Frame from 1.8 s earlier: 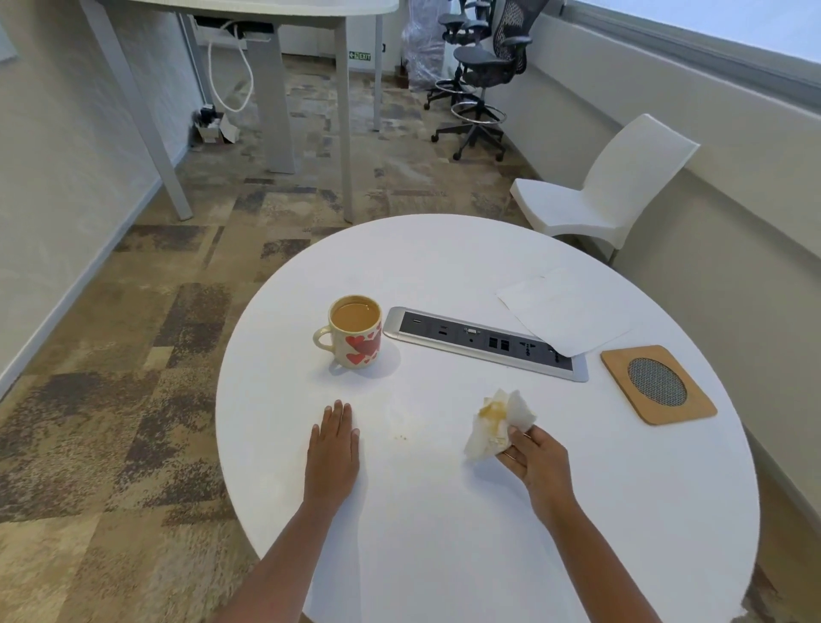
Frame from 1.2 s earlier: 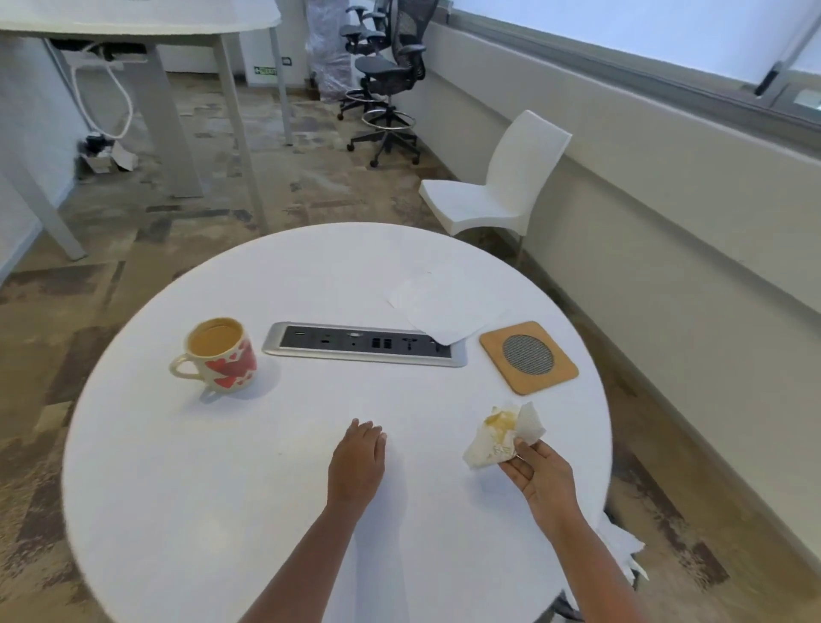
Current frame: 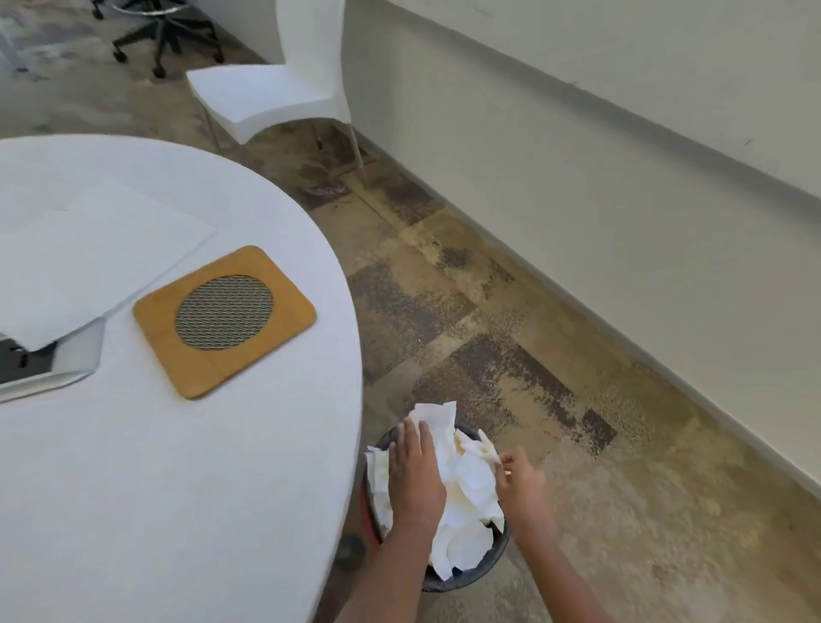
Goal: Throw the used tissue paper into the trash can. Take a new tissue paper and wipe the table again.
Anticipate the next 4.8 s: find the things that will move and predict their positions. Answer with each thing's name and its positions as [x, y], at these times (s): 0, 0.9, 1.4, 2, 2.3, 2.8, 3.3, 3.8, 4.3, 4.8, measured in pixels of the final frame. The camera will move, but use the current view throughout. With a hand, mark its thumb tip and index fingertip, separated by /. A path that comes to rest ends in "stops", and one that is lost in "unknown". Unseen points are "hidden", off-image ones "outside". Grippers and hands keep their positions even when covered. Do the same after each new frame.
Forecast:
crumpled stained tissue: [484, 451] [471, 480] hidden hidden hidden hidden hidden hidden hidden hidden
white tissue sheet: [83, 263] [83, 263] [83, 263] [83, 263] [83, 263] [83, 263] [72, 262] outside outside outside
left hand: [440, 501]/[426, 437] [437, 534]/[428, 480] [474, 515]/[460, 444] [196, 413]/[186, 360] [6, 447]/outside outside outside outside outside unknown
right hand: [500, 464]/[501, 462] [453, 517]/[447, 486] [493, 461]/[482, 418] [314, 339]/[308, 282] [98, 338]/[114, 292] [32, 341]/[50, 308] [18, 356]/[30, 323] outside outside outside

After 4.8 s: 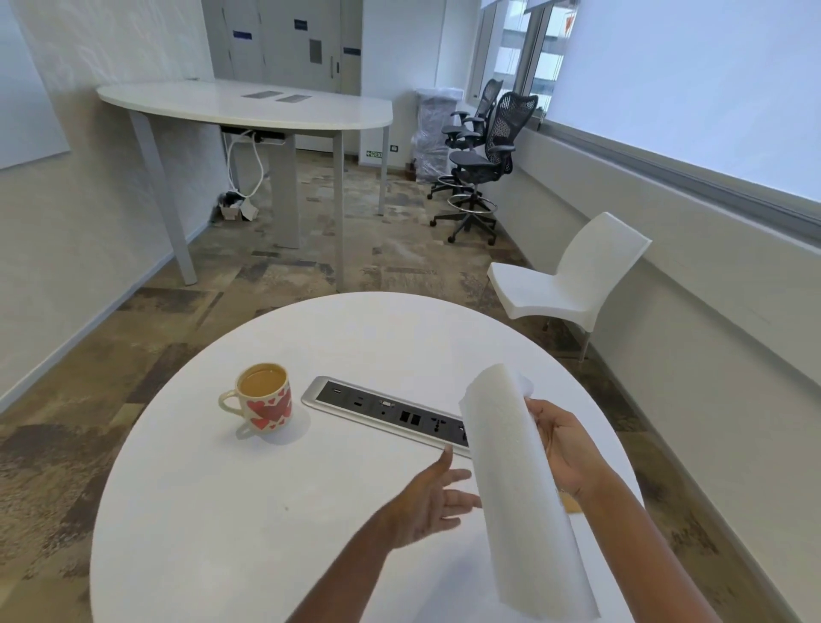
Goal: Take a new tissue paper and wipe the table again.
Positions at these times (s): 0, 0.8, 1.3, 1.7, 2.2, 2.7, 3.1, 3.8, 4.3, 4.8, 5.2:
white tissue sheet: [523, 495] [440, 498] [402, 508] [401, 525] [394, 480] [378, 440] [370, 472] [397, 461] [404, 494] [325, 516] [414, 508]
left hand: [460, 451]/[475, 474] [383, 489]/[391, 474] [321, 483]/[329, 474] [326, 452]/[326, 460] [365, 464]/[363, 458] [343, 424]/[353, 413] [312, 434]/[316, 427] [282, 439]/[301, 419] [230, 471]/[235, 470] stops
right hand: [522, 403]/[505, 405] [483, 483]/[473, 469] [475, 492]/[445, 493] [460, 473]/[408, 487] [415, 400]/[400, 381] [348, 442]/[358, 425] [331, 443]/[340, 435] [380, 454]/[379, 441] [342, 490]/[366, 461] [301, 575]/[279, 510] [358, 536]/[368, 493]

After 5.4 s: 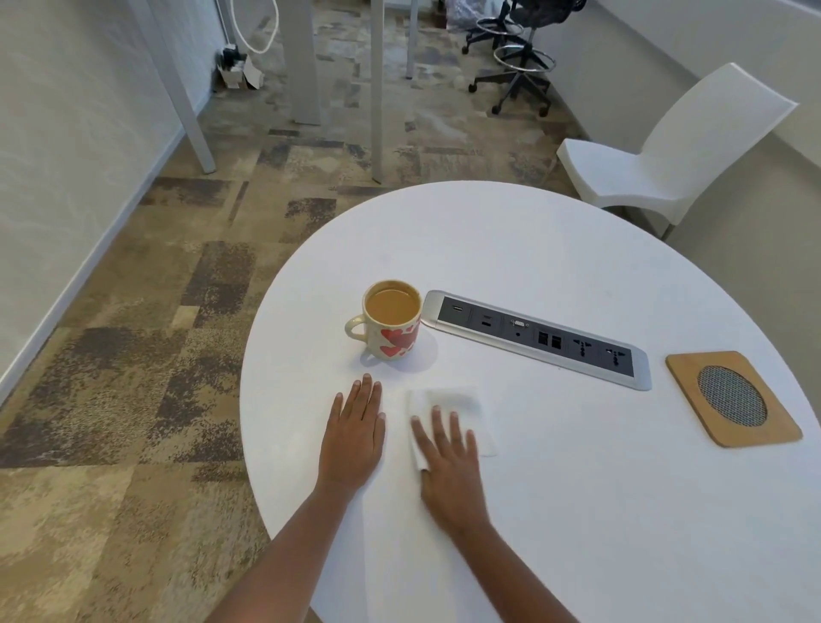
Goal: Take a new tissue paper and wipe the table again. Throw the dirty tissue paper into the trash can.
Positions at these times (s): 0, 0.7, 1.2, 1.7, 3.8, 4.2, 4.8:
white tissue sheet: [449, 420] [502, 390] [455, 434] [623, 433] hidden hidden hidden
left hand: [374, 405]/[370, 401] [378, 403]/[375, 398] [387, 405]/[376, 402] [501, 422]/[474, 399] unknown
right hand: [428, 484]/[416, 434] [481, 415]/[487, 373] [482, 511]/[439, 443] [642, 457]/[622, 441] unknown

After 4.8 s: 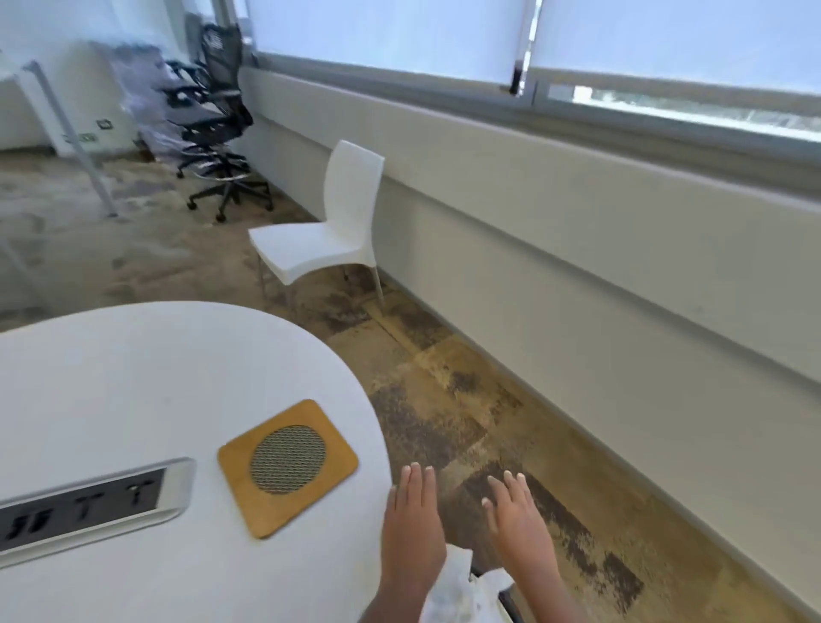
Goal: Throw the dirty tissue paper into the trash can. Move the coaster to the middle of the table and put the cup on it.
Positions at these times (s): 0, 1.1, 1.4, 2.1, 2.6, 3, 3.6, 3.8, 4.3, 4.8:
wooden coaster with mesh center: [287, 462] [293, 463] [290, 481] [149, 580] outside outside outside outside stops
left hand: [441, 585]/[429, 519] [235, 492]/[222, 485] [217, 504]/[226, 512] outside outside outside outside outside outside outside
right hand: [504, 515]/[506, 495] [329, 452]/[344, 439] [347, 487]/[341, 482] [217, 591]/[224, 562] outside outside outside outside outside outside

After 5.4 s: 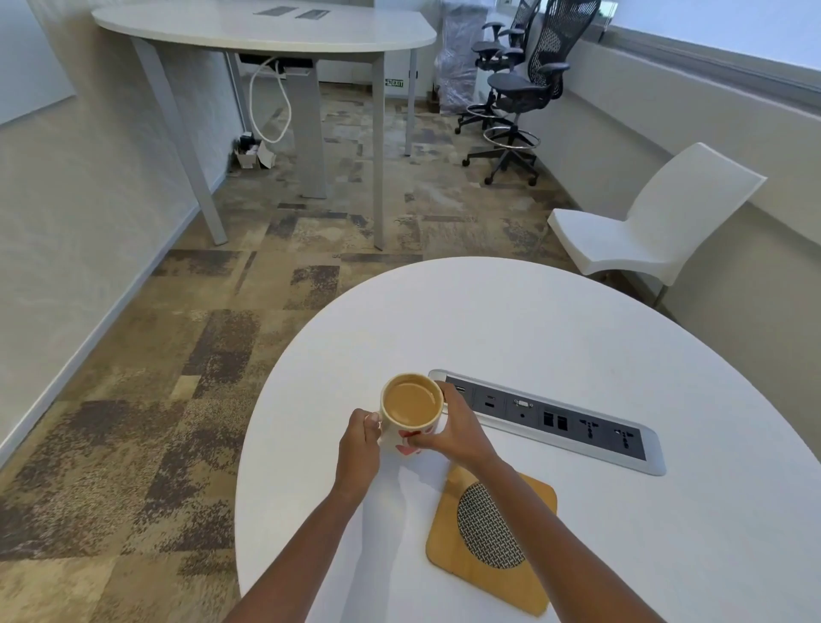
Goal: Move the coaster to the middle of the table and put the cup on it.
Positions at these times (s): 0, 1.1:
mug with red hearts: [412, 412] [507, 501]
left hand: [370, 417]/[379, 430] [458, 486]/[470, 510]
right hand: [406, 447]/[420, 395] [504, 542]/[524, 477]

